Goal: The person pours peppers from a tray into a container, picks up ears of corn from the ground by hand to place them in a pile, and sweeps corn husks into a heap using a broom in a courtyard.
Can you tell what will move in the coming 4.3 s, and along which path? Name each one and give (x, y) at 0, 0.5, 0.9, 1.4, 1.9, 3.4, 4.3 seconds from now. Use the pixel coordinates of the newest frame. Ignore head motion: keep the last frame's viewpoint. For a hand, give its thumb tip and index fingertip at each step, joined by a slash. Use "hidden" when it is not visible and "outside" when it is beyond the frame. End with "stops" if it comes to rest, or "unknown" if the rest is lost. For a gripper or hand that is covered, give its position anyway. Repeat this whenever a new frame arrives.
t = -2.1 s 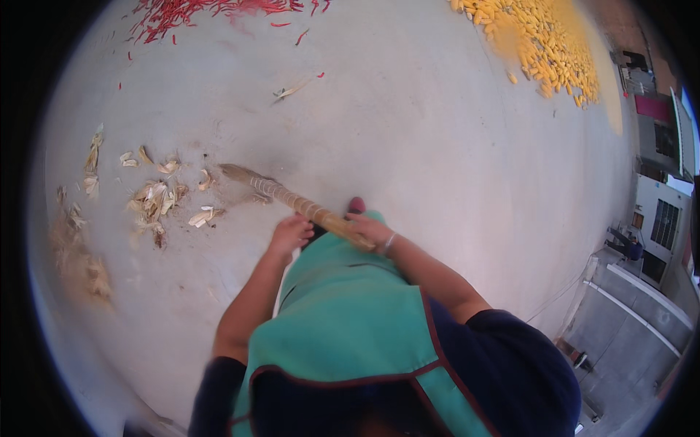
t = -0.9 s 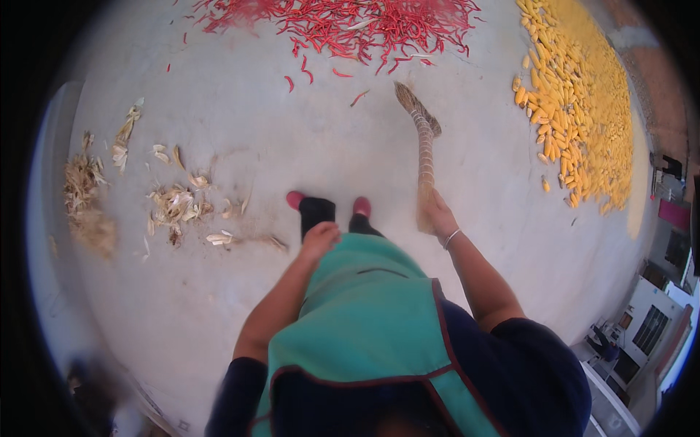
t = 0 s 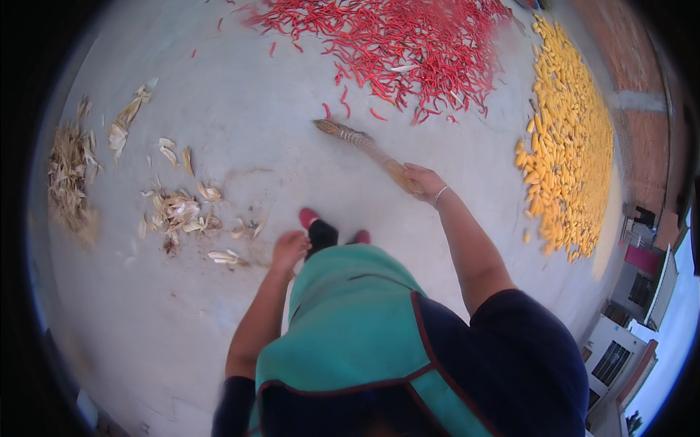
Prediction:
straw broom: (370, 149) (385, 136) (427, 97) (444, 91) (366, 86) (366, 98) (382, 113)
long white corn husk: (401, 68) (401, 68) (401, 68) (401, 68) (401, 68) (402, 69) (443, 119)
left hand: (302, 237)/(305, 233) (338, 216)/(340, 214) (402, 181)/(401, 181) (446, 121)/(442, 125) (392, 94)/(393, 98) (386, 97)/(384, 100) (382, 111)/(382, 115)
right hand: (409, 170)/(405, 163) (418, 172)/(410, 160) (439, 138)/(434, 127) (473, 127)/(461, 121) (424, 85)/(418, 84) (414, 71)/(413, 67) (449, 125)/(449, 123)

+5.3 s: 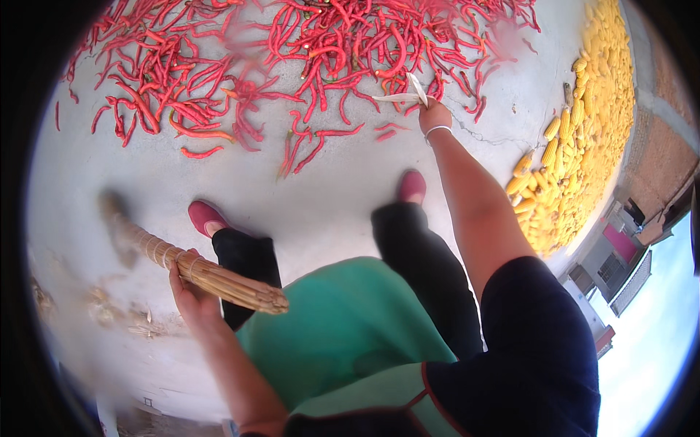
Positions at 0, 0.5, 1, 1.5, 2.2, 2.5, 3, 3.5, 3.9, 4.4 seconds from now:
straw broom: (166, 256) (159, 260) (170, 269) (140, 393) outside outside outside outside (176, 424) (196, 436)
long white corn husk: (397, 98) (384, 102) (397, 104) (164, 312) (169, 411) (169, 407) (155, 402) (145, 376) (145, 376) hidden
narrow white corn husk: (417, 88) (422, 110) (412, 101) (184, 348) (174, 426) (170, 414) (149, 402) (140, 378) (140, 378) hidden
left hand: (173, 264)/(182, 251) (174, 270)/(183, 260) (182, 283)/(189, 270) (162, 408)/(161, 397) outside outside outside (210, 431)/(211, 423) outside outside
right hand: (421, 103)/(424, 101) (418, 126)/(419, 128) (398, 123)/(397, 126) outside/(204, 428) outside outside outside outside (163, 422)/(168, 421) outside/(187, 435)

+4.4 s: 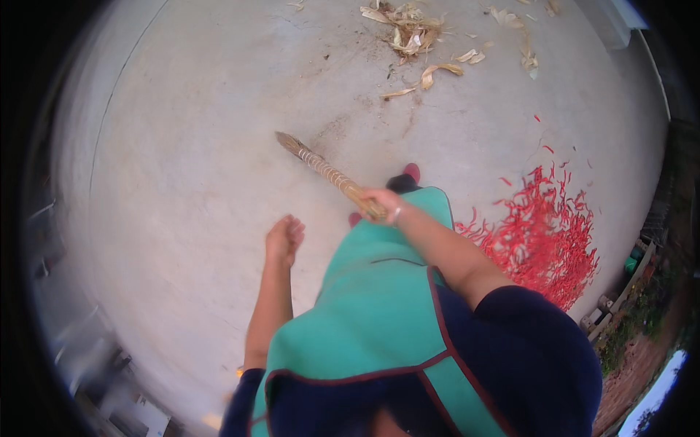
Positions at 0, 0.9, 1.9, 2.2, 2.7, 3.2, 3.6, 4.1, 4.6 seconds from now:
straw broom: (326, 172) (449, 166) (439, 27) outside (325, 20) outside (277, 5) outside outside
small clump of dry corn husks: (411, 29) (411, 29) (411, 29) outside outside hidden hidden hidden hidden
left hand: (287, 219)/(292, 216) (442, 141)/(438, 143) (468, 35)/(473, 41) (492, 6)/(491, 11) (355, 24)/(362, 25) outside outside/(307, 1) outside outside
right hand: (362, 195)/(359, 197) (475, 180)/(472, 184) (472, 31)/(472, 34) (493, 7)/(486, 6) (354, 20)/(357, 21) outside (304, 0)/(304, 2) outside outside

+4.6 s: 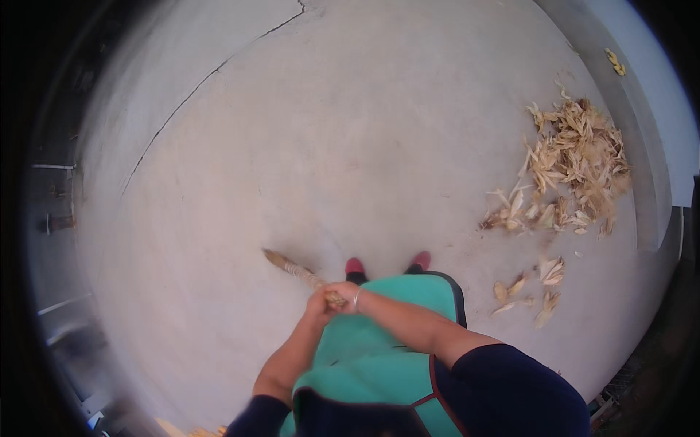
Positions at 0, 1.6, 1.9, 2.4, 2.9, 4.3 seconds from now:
straw broom: (304, 275) (580, 195) (563, 264) (502, 337) (607, 229) (619, 264)
left hand: (325, 282)/(335, 286) (563, 191)/(559, 187) (544, 258)/(538, 254) (496, 326)/(490, 326) (589, 231)/(584, 233) (607, 270)/(604, 269)
right hand: (325, 284)/(325, 292) (569, 193)/(569, 188) (553, 262)/(549, 257) (501, 327)/(503, 324) (594, 243)/(588, 236) (608, 277)/(605, 270)

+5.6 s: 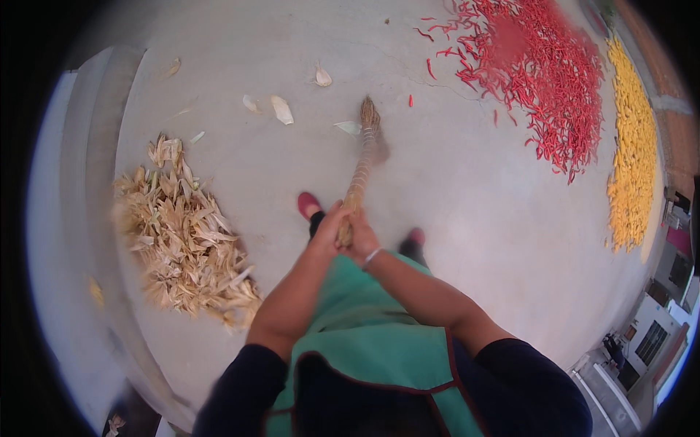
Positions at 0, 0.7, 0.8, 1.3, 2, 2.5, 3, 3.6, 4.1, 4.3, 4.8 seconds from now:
straw broom: (362, 169) (293, 89) (293, 97) (415, 76) outside outside hidden hidden outside outside (133, 80)
left hand: (348, 208)/(352, 200) (291, 130)/(298, 125) (295, 132)/(301, 131) (452, 108)/(456, 114) (461, 27)/(455, 30) outside outside unknown
right hand: (352, 215)/(346, 213) (295, 138)/(300, 130) (297, 139)/(298, 133) (462, 110)/(450, 110) (466, 30)/(456, 28) outside unknown

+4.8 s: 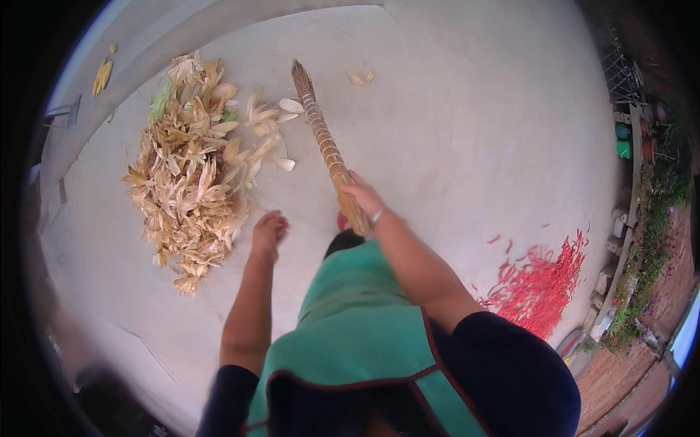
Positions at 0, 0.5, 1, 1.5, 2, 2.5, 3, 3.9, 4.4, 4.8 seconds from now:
straw broom: (327, 144) (297, 127) (337, 297) (515, 329) (535, 291) (554, 300) (577, 273) (617, 247) (622, 249) (633, 225)
left hand: (280, 216)/(283, 213) (274, 219)/(275, 214) (373, 289)/(374, 280) (500, 325)/(492, 321) (521, 298)/(517, 296) (539, 308)/(534, 307) (567, 282)/(563, 284) (612, 254)/(609, 255) (620, 255)/(618, 257) (632, 229)/(629, 229)
right hand: (348, 183)/(346, 178) (328, 128)/(328, 133) (348, 270)/(359, 267) (507, 327)/(503, 321) (525, 301)/(525, 300) (543, 313)/(542, 308) (573, 284)/(571, 282) (614, 254)/(612, 251) (619, 256)/(619, 253) (632, 229)/(630, 227)

